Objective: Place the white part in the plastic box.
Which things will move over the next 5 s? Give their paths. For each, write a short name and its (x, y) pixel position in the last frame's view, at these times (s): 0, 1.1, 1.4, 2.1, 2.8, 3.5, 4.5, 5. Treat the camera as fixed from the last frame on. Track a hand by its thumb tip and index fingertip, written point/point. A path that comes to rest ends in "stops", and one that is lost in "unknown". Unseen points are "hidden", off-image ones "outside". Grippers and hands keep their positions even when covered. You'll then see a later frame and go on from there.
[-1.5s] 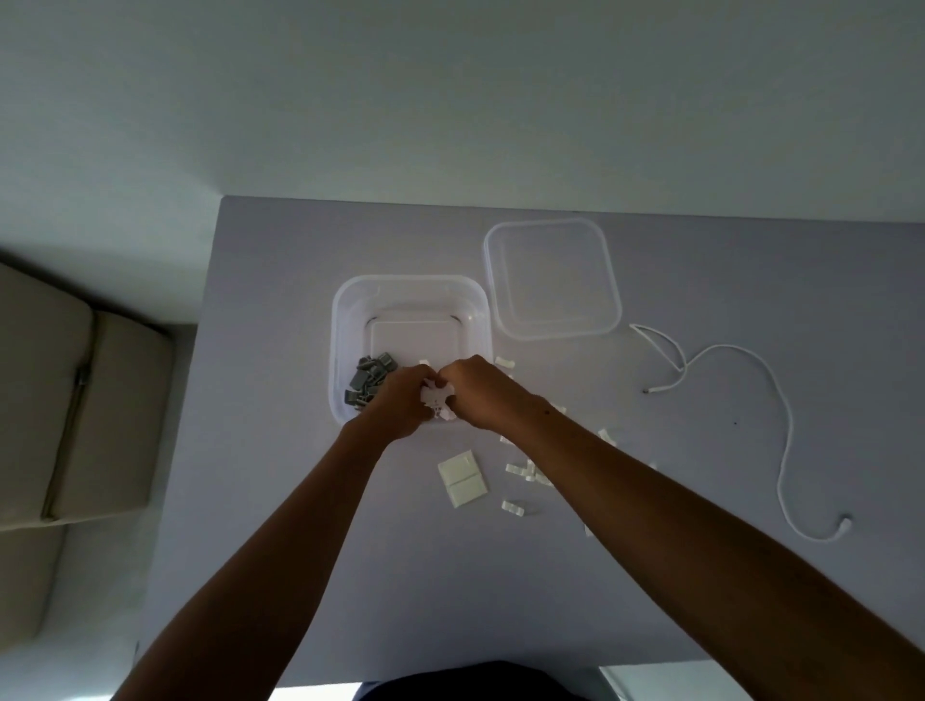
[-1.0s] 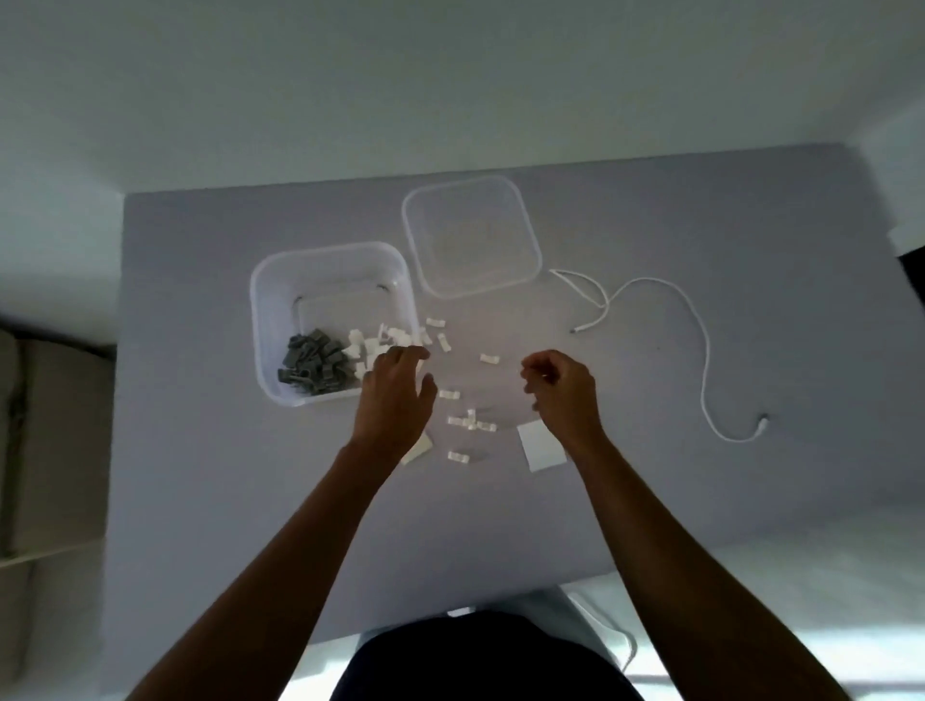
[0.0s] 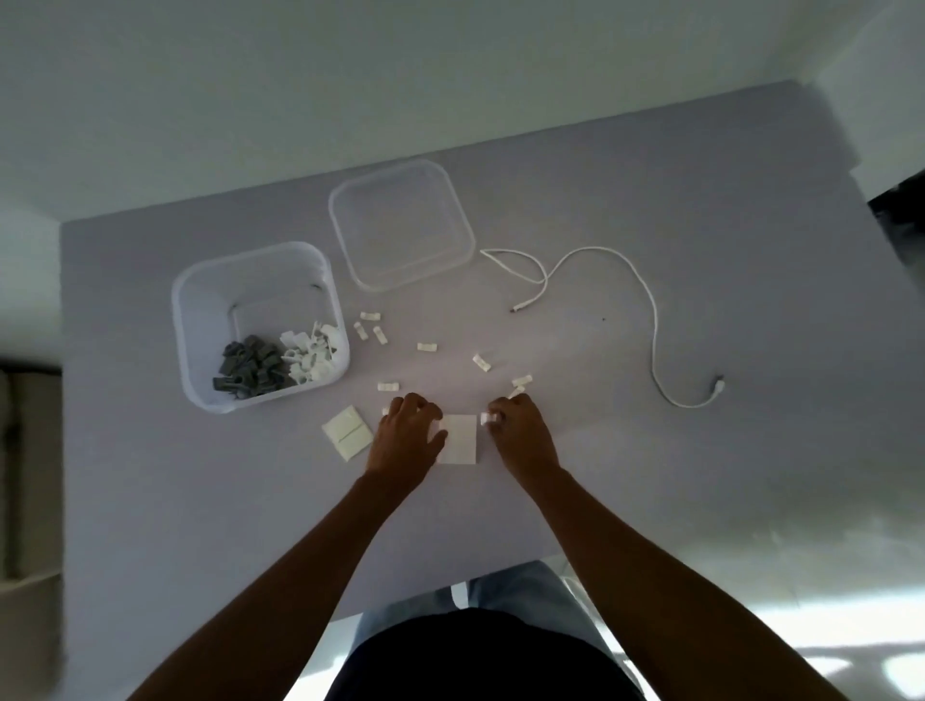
white plastic clamp: (490, 418) (326, 325) hidden hidden hidden hidden hidden hidden
bunch of small white clips: (384, 413) (384, 413) (384, 413) (408, 411) (491, 384) hidden (550, 376) hidden
small white clip: (387, 386) (387, 386) (387, 386) (387, 386) (400, 379) (394, 353) hidden hidden
left hand: (443, 434)/(437, 419) (294, 394)/(284, 387) (307, 387)/(291, 375) (380, 425)/(376, 410) (392, 384)/(393, 379) (395, 359)/(400, 355) (439, 352)/(433, 352) (414, 344)/(417, 340)
right hand: (491, 417)/(491, 412) (342, 335)/(329, 325) (390, 427)/(379, 389) (412, 409)/(418, 406) (492, 376)/(484, 373) (492, 344)/(490, 367) (554, 358)/(540, 371) (524, 390)/(524, 365)

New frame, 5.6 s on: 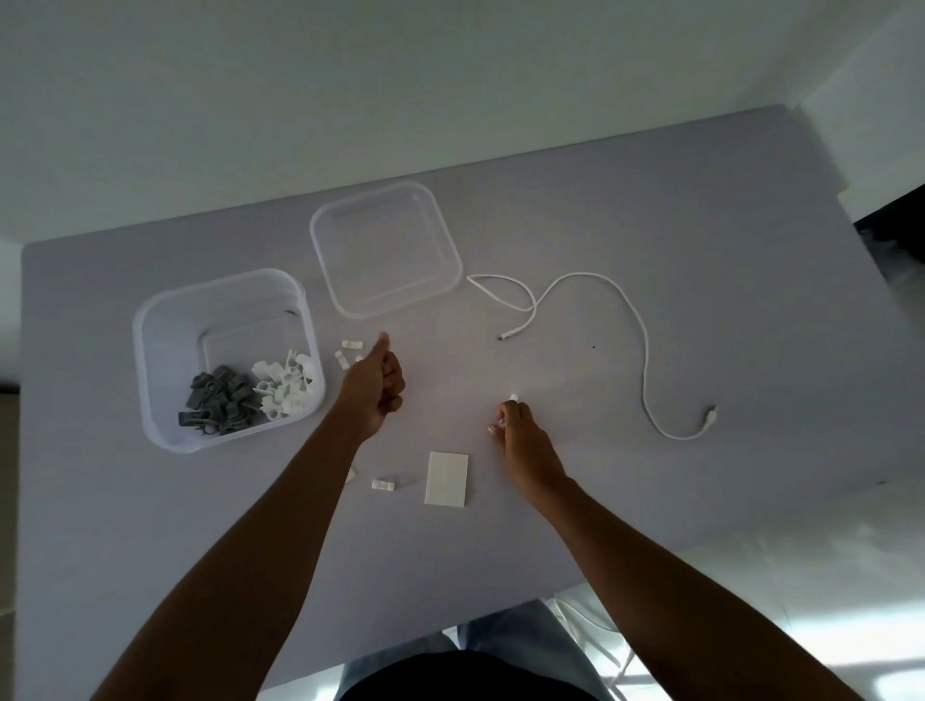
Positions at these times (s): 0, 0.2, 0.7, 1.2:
left hand: (385, 337)/(384, 371) (355, 370)/(359, 374) (374, 355)/(339, 356) (368, 355)/(347, 352)
right hand: (494, 426)/(502, 424) (498, 421)/(503, 419) (493, 389)/(477, 379) (540, 380)/(528, 396)

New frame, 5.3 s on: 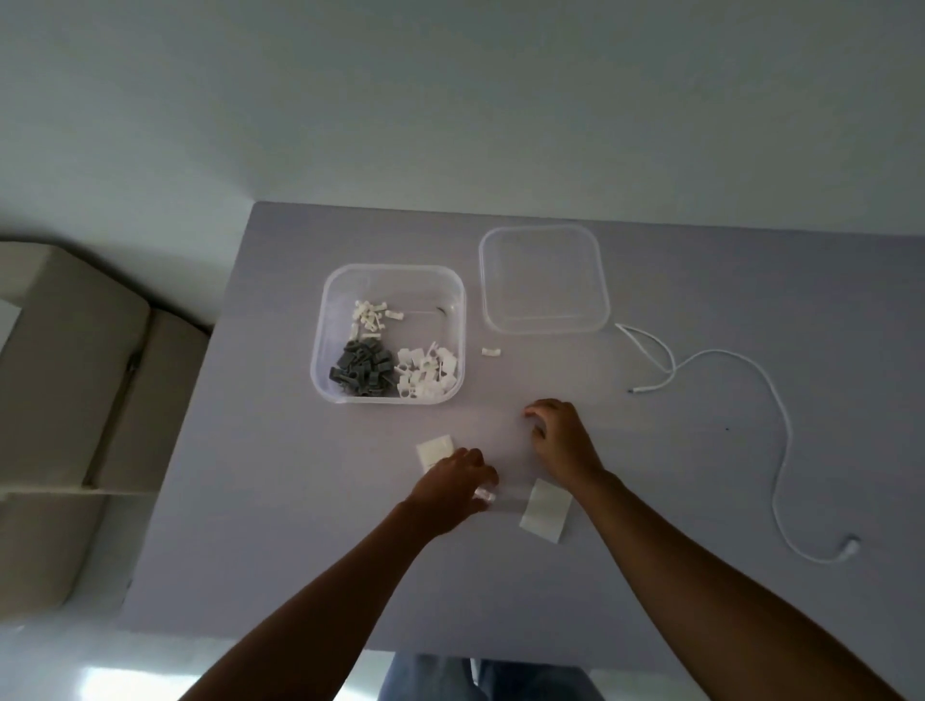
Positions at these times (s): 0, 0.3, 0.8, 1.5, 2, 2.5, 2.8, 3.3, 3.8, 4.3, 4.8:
cream adhesive pad with seam: (437, 454) (437, 454) (437, 454) (437, 454) (437, 454) (437, 454) (437, 454) (437, 454) (437, 454) (453, 458) (459, 487)
white adhesive pad: (546, 510) (546, 510) (546, 510) (546, 510) (546, 510) (546, 510) (546, 510) (546, 510) (546, 510) (543, 512) (528, 490)
small white clip: (491, 351) (491, 351) (460, 332) (405, 298) hidden hidden hidden hidden hidden hidden hidden
left hand: (488, 503)/(494, 484) (491, 493)/(492, 485) (481, 445)/(492, 432) (359, 308)/(363, 307) (353, 300)/(360, 294) (345, 306)/(353, 304) (355, 316)/(356, 312) (436, 383)/(432, 369) (514, 496)/(509, 465) (461, 482)/(445, 432) (457, 468)/(448, 464)
right hand: (539, 428)/(525, 414) (517, 390)/(504, 367) (507, 372)/(501, 377) (407, 282)/(408, 285) (389, 306)/(383, 308) (392, 301)/(384, 304) (405, 301)/(393, 304) (485, 347)/(472, 347) (570, 489)/(571, 467) (555, 545)/(558, 487) (516, 502)/(534, 497)

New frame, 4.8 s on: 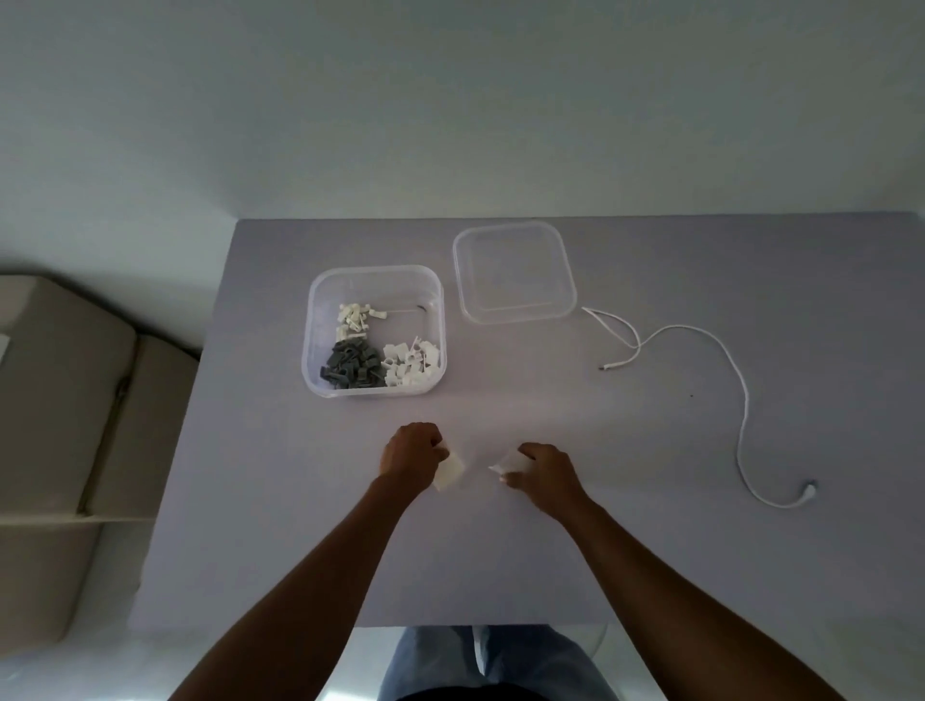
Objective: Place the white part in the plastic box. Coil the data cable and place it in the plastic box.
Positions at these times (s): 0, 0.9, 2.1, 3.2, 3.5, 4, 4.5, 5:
white data cable: (714, 337) (714, 337) (714, 337) (694, 374) (687, 385) (527, 381) (424, 309) (409, 74)
cream adhesive pad with seam: (448, 468) (375, 315) (383, 323) stops
white adhesive pad: (512, 464) (411, 307) hidden (416, 320) stops
left hand: (445, 450)/(436, 447) (359, 316)/(355, 312) (427, 287)/(419, 288) (567, 340)/(580, 340) (553, 320)/(575, 318) (495, 260)/(505, 279) (381, 107)/(369, 169) (342, 18)/(344, 126)
right hand: (501, 476)/(518, 470) (412, 323)/(417, 307) (526, 274)/(531, 267) (626, 372)/(635, 348) (607, 342)/(602, 354) (601, 158)/(568, 192) (388, 78)/(414, 153) outside

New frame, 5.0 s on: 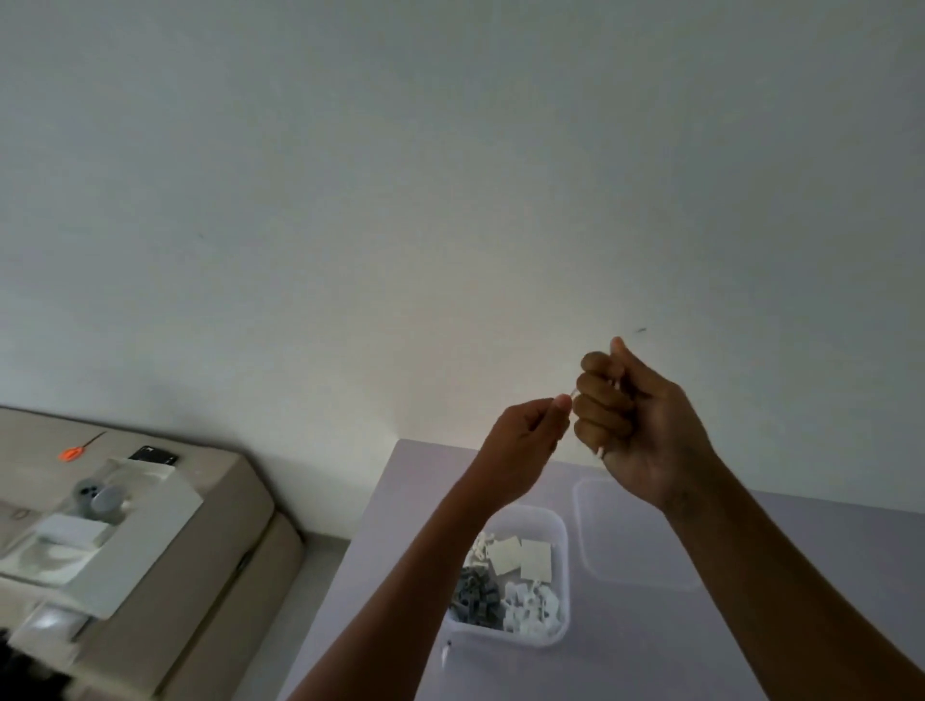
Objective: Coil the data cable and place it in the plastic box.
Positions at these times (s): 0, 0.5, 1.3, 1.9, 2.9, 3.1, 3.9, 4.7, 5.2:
white data cable: (575, 393) (563, 408) (564, 424) (594, 404) (553, 442) (562, 451) (555, 432) (528, 463) (518, 505)
left hand: (570, 403)/(556, 449) (556, 388)/(548, 422) (553, 393)/(542, 427) (561, 446)/(563, 467) (559, 422)/(559, 412) (568, 448)/(571, 410) (530, 419)/(547, 411) (530, 466)/(521, 444) (517, 490)/(516, 483)
right hand: (619, 341)/(618, 376) (564, 398)/(575, 445) (557, 410)/(570, 450) (618, 360)/(607, 383) (558, 454)/(585, 465) (575, 447)/(591, 459) (555, 417)/(559, 432) (537, 437)/(538, 474) (529, 482)/(522, 512)

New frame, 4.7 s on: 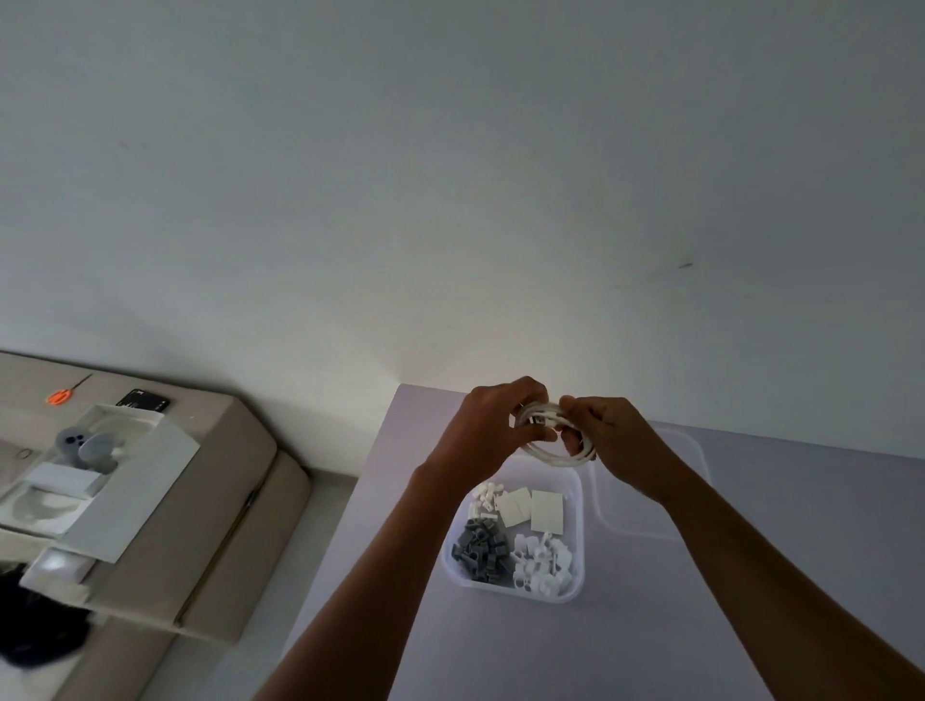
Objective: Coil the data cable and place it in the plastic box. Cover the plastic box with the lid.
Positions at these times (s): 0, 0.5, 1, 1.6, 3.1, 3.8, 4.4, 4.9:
white data cable: (556, 434) (538, 471) (532, 504) (529, 525) (521, 505) stops
clear plastic lid: (650, 483) (650, 483) (650, 483) (650, 483) (644, 489) (523, 519) stops
left hand: (555, 433)/(545, 406) (536, 451)/(533, 442) (522, 500)/(520, 497) (525, 517)/(514, 498) (593, 471)/(565, 467) (470, 496)/(453, 503) stops
right hand: (564, 398)/(563, 440) (548, 441)/(539, 473) (560, 479)/(554, 486) (607, 528)/(614, 507) (688, 479)/(714, 480) (578, 499)/(578, 529) stops

